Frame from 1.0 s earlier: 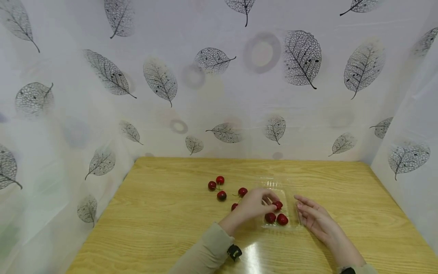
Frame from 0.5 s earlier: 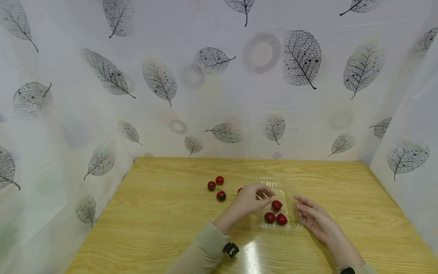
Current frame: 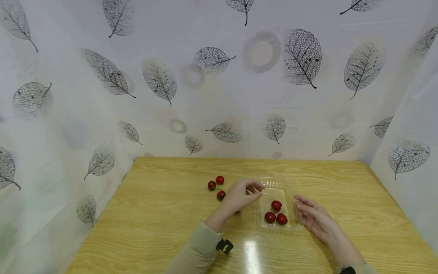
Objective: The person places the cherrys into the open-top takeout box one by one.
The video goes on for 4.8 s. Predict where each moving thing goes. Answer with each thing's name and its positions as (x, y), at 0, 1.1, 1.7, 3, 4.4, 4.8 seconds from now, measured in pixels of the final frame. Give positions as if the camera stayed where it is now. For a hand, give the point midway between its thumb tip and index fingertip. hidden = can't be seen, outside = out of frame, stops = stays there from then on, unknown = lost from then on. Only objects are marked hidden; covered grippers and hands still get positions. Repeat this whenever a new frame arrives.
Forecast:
left hand: (263, 193) (228, 175) (214, 174) (210, 183) (210, 183) (207, 179)

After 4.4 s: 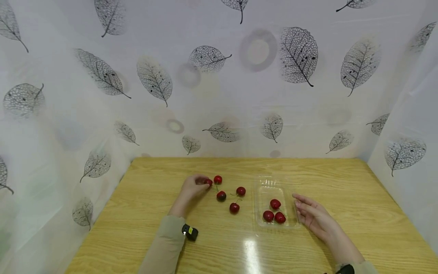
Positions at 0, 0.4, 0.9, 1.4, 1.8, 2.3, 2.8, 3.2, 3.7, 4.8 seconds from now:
red cherry: (208, 183) (205, 179) (203, 178) (199, 180) (195, 176) (197, 168) (211, 166) (224, 169) (239, 173) (269, 195)
left hand: (208, 183) (205, 179) (202, 178) (200, 181) (195, 176) (197, 168) (211, 165) (225, 169) (240, 173) (271, 196)

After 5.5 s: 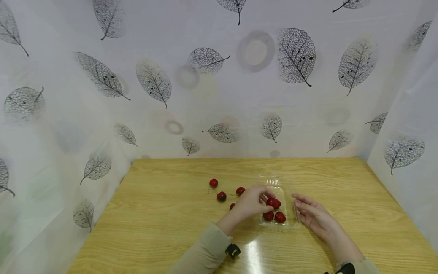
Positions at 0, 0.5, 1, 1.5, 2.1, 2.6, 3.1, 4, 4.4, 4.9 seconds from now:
left hand: (274, 205) (273, 206) (273, 205) (272, 200) (258, 188) (239, 178) (222, 171) (210, 177) (211, 181) (213, 183)

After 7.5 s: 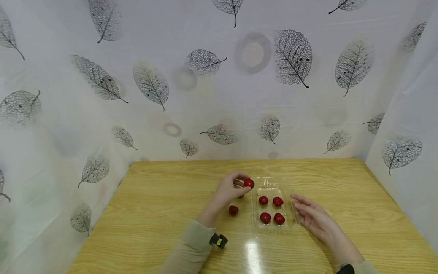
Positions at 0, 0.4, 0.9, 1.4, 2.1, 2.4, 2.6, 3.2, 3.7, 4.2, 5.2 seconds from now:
bright red cherry: (249, 183) (260, 189) (272, 200) (277, 208) (276, 213) (272, 221) stops
left hand: (250, 184) (262, 190) (275, 202) (279, 211) (279, 213) (279, 212) (277, 208) (256, 191) (239, 186) (229, 189) (221, 194)

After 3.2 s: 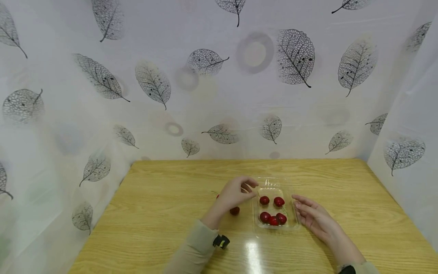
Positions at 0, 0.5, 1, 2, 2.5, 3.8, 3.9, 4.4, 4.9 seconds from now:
dark red cherry: (222, 199) (222, 199) (222, 199) (222, 199) (221, 197) (225, 191) (226, 190) (237, 188) (250, 189)
left hand: (257, 191) (240, 186) (230, 188) (222, 193) (222, 196) (226, 191) (228, 190) (239, 188) (252, 189)

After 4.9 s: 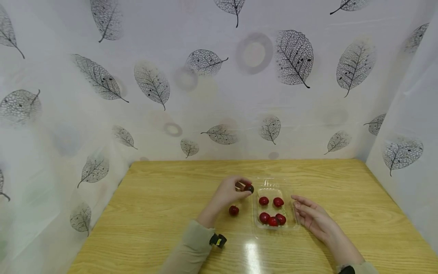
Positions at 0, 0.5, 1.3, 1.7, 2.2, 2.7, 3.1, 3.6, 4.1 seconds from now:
dark red cherry: (249, 190) (263, 195) (270, 202) (272, 204) (271, 210) stops
left hand: (252, 190) (265, 195) (274, 205) (274, 207) (274, 208) (273, 205) (265, 194) (251, 187) (244, 188)

